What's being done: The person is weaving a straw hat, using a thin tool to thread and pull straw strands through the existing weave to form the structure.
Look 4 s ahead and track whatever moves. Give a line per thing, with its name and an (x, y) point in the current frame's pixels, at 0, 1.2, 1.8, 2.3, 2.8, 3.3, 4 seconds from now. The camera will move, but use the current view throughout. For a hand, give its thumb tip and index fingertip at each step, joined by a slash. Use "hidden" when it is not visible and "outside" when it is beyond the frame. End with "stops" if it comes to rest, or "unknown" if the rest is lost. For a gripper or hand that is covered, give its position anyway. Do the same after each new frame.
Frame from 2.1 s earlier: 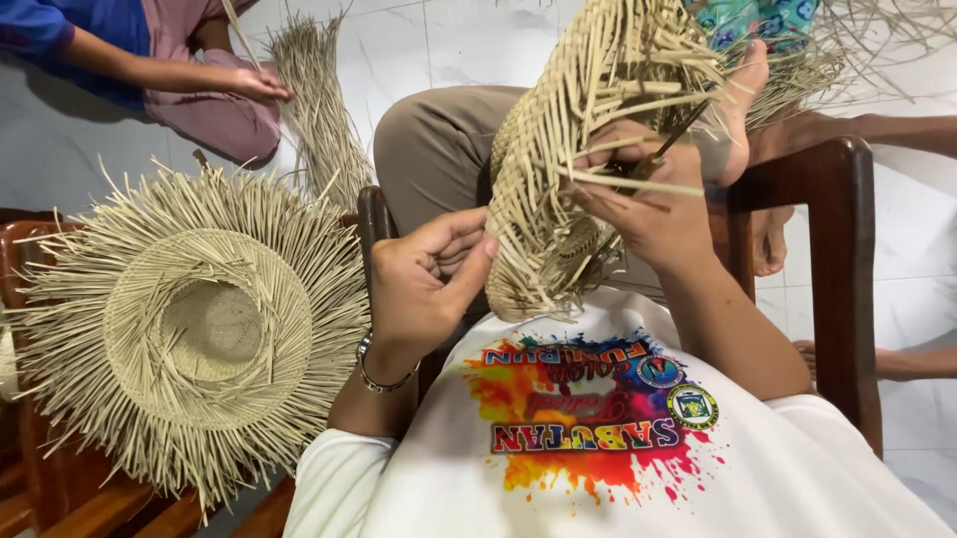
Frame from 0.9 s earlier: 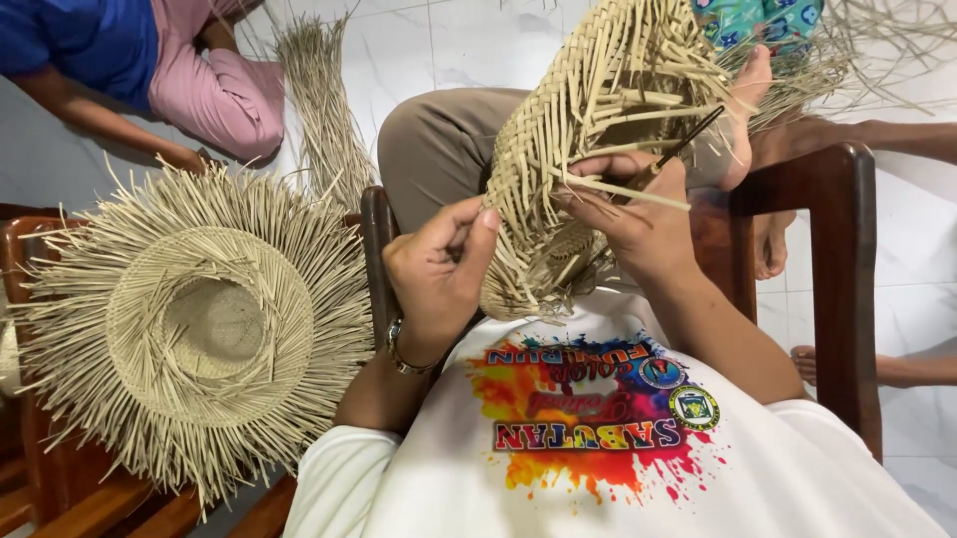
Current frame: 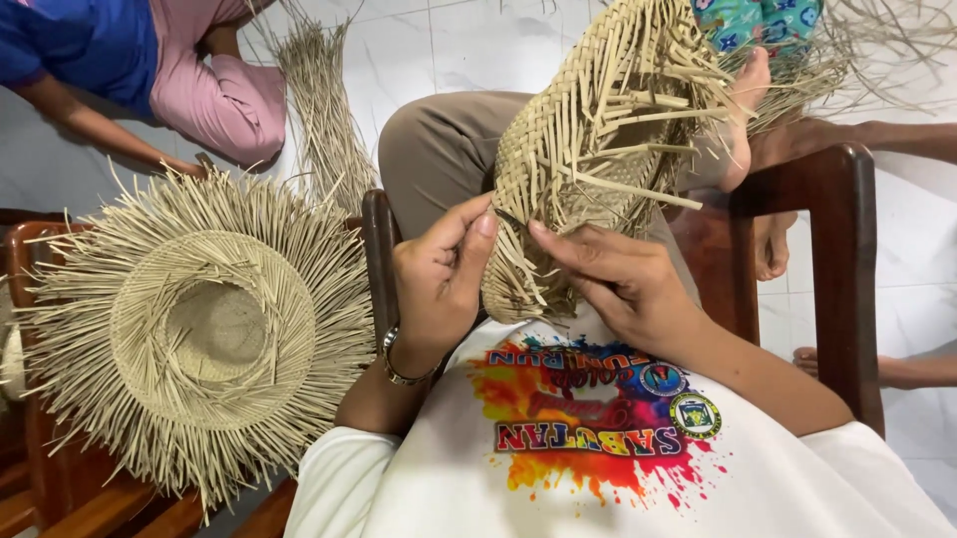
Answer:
straw hat with short tucked ends: (601, 157) (602, 156) (601, 157) (591, 150) (556, 178) (562, 169) (470, 173)
left hand: (483, 226)/(500, 200) (483, 223)/(499, 196) (486, 222)/(499, 196) (478, 215)/(484, 201) (451, 211)/(463, 213) (446, 200)/(465, 201) (328, 226)/(325, 202)
right hand: (562, 270)/(533, 235) (559, 273)/(541, 235) (543, 270)/(535, 235) (536, 271)/(517, 235) (540, 291)/(521, 267) (578, 282)/(568, 255) (594, 184)/(615, 180)

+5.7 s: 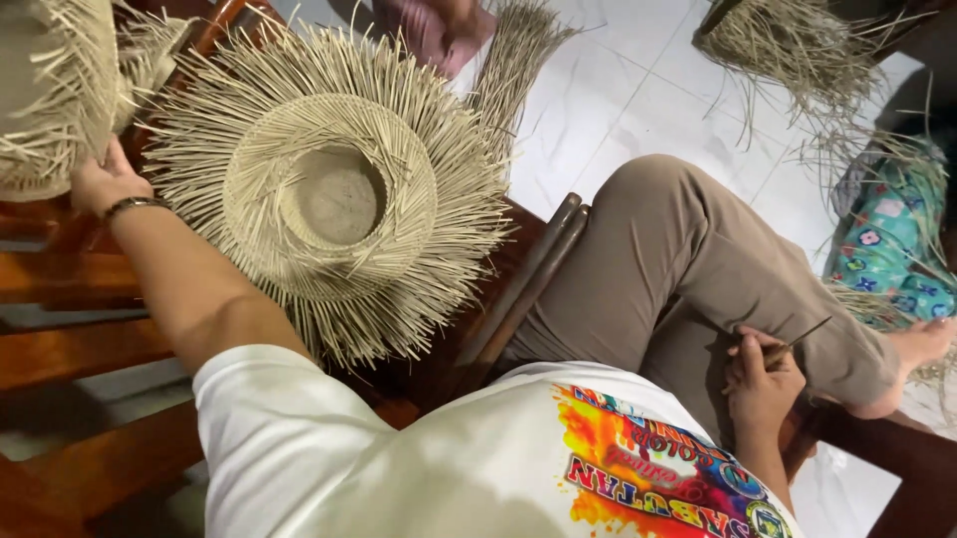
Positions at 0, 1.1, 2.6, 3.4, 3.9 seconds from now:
straw hat with long fringe: (329, 194) (329, 194) (334, 203) (342, 201) (727, 217)
thin dark metal weaving tool: (797, 339) (801, 343) (821, 358) (819, 357) (894, 371)
left hand: (87, 154)/(86, 147) (108, 139)/(110, 134) (384, 228)/(384, 226) (314, 223)/(320, 204) (616, 333)/(643, 262)
right hand: (753, 334)/(745, 331) (754, 338)/(746, 333) (769, 354)/(761, 344) (770, 356)/(762, 349) (860, 376)/(828, 355)

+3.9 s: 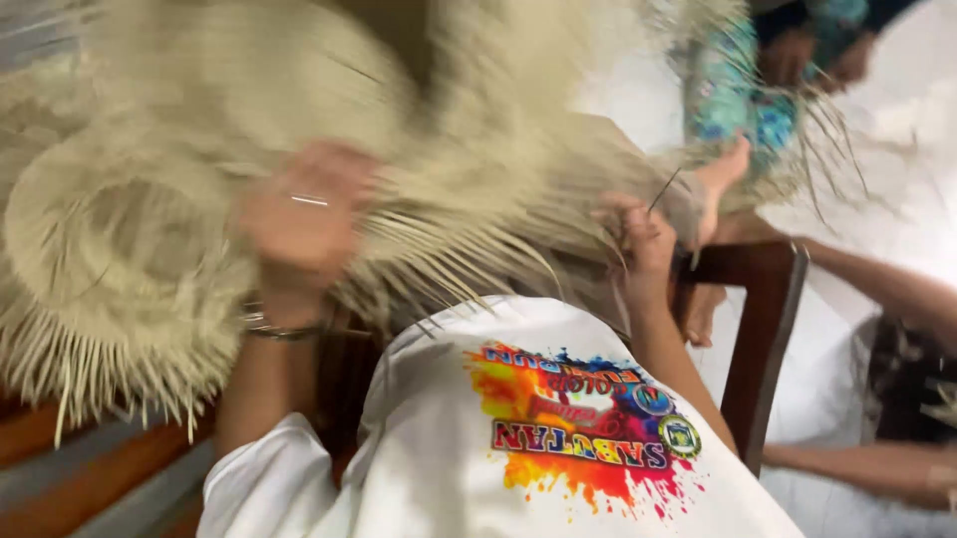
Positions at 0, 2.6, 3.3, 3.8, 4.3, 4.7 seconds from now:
straw hat with long fringe: (359, 97) (697, 156) (611, 142) (607, 139) (625, 143) (624, 102)
thin dark metal weaving tool: (661, 193) hidden hidden (507, 49) hidden hidden
left hand: (305, 252)/(299, 172) (609, 224)/(616, 216) (591, 235)/(594, 226) (590, 234)/(600, 227) (520, 62)/(512, 51) (469, 67)/(470, 74)

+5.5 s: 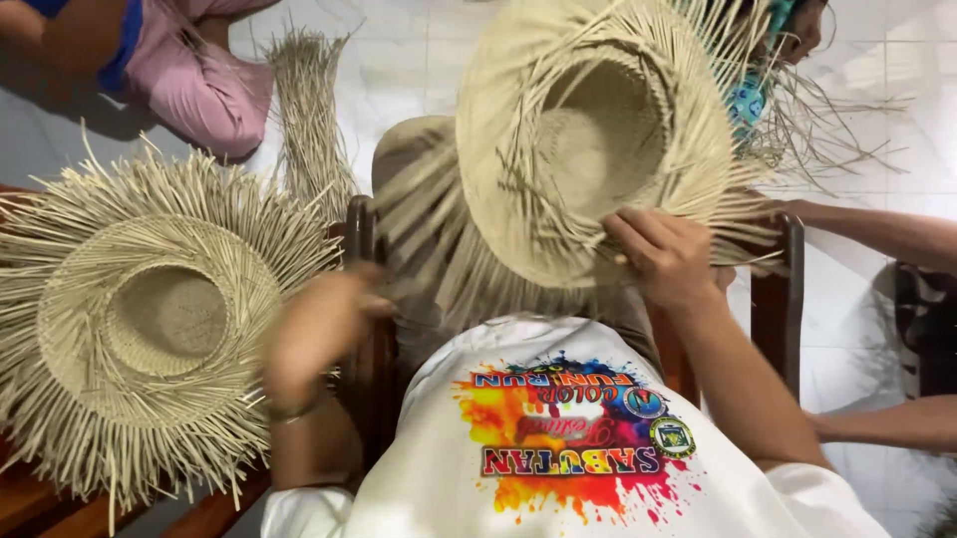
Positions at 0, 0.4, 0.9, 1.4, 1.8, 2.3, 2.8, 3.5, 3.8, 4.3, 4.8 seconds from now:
straw hat with long fringe: (598, 138) (600, 156) (602, 153) (568, 138) (560, 142) (548, 147) (554, 149) (557, 144) stops
thin dark metal weaving tool: hidden hidden hidden (506, 182) (492, 200) (465, 217) (472, 211) (475, 209) (477, 209) stops
left hand: (385, 306)/(380, 290) (451, 98)/(450, 92) (477, 122)/(465, 123) (448, 178)/(439, 178) (441, 180)/(426, 168) (421, 169)/(421, 167) (440, 188)/(435, 187) (443, 185)/(441, 180) (444, 189)/(441, 180) (445, 187)/(446, 173) (449, 184)/(450, 180)
right hand: (611, 241)/(602, 225) (598, 260)/(600, 246) (626, 257)/(615, 215) (557, 218)/(533, 197) (530, 247)/(512, 223) (509, 257)/(487, 241) (508, 250)/(491, 233) (515, 250)/(494, 232) (516, 250)/(498, 232) stops

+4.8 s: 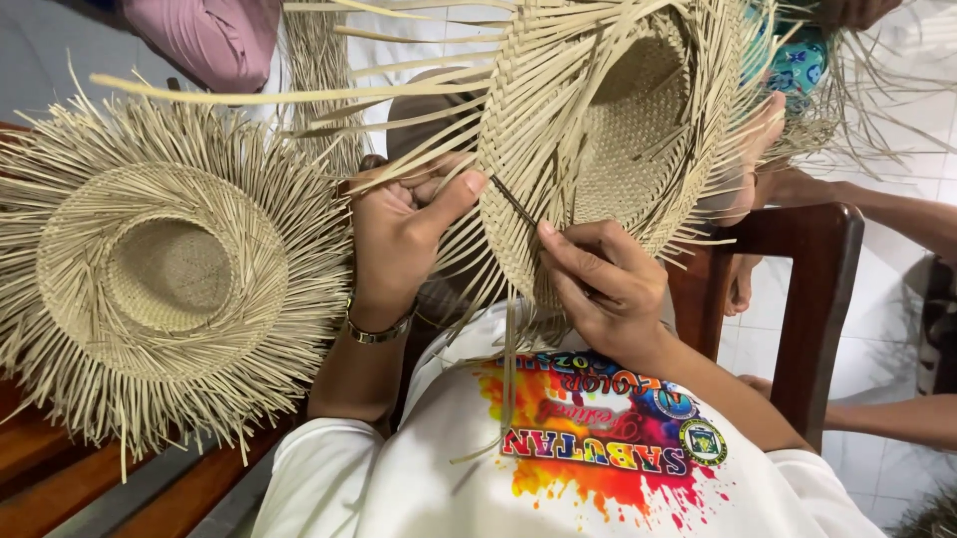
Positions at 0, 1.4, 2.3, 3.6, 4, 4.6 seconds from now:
straw hat with long fringe: (619, 131) (625, 134) (623, 133) (638, 136) (645, 131) (630, 131)
thin dark metal weaving tool: (516, 203) (528, 201) (531, 206) (535, 205) (527, 199) (517, 208)
left hand: (479, 175)/(480, 168) (506, 185)/(506, 175) (489, 185)/(497, 186) (517, 178)/(501, 230) (461, 205)/(482, 207) (459, 224)/(475, 248)
right hand: (549, 248)/(539, 232) (556, 250)/(550, 231) (563, 252)/(554, 233) (553, 246)/(551, 219) (551, 245)/(551, 218) (542, 244)/(538, 228)

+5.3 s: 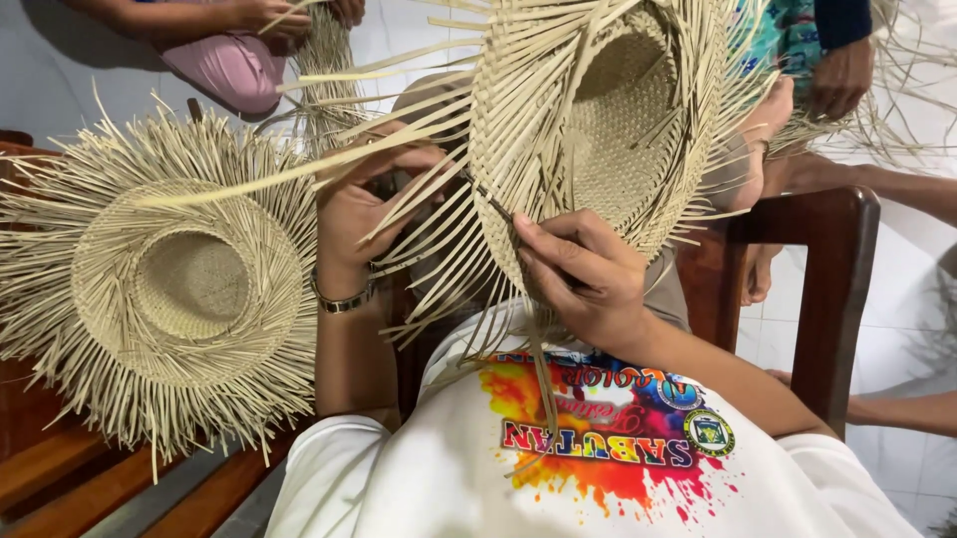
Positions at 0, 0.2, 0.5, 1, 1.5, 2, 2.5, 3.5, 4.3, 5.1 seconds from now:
thin dark metal weaving tool: (495, 203) (497, 203) (497, 202) (496, 203) (497, 204) (495, 205) (495, 207) (497, 206) (505, 222) (545, 260)
left hand: (442, 187)/(445, 170) (434, 183)/(438, 165) (442, 183)/(442, 165) (429, 184)/(433, 181) (451, 186)/(444, 172) (454, 185)/(449, 174) (445, 173)/(439, 161) (433, 212)/(433, 206) (468, 182)/(472, 177) (464, 179)/(463, 151)
right hand: (526, 240)/(516, 225) (526, 238)/(516, 223) (526, 235)/(516, 219) (526, 238)/(516, 223) (526, 238)/(516, 223) (525, 238)/(514, 223) (524, 242)/(514, 227) (523, 245)/(516, 223) (539, 263)/(532, 250) (575, 297)/(569, 288)

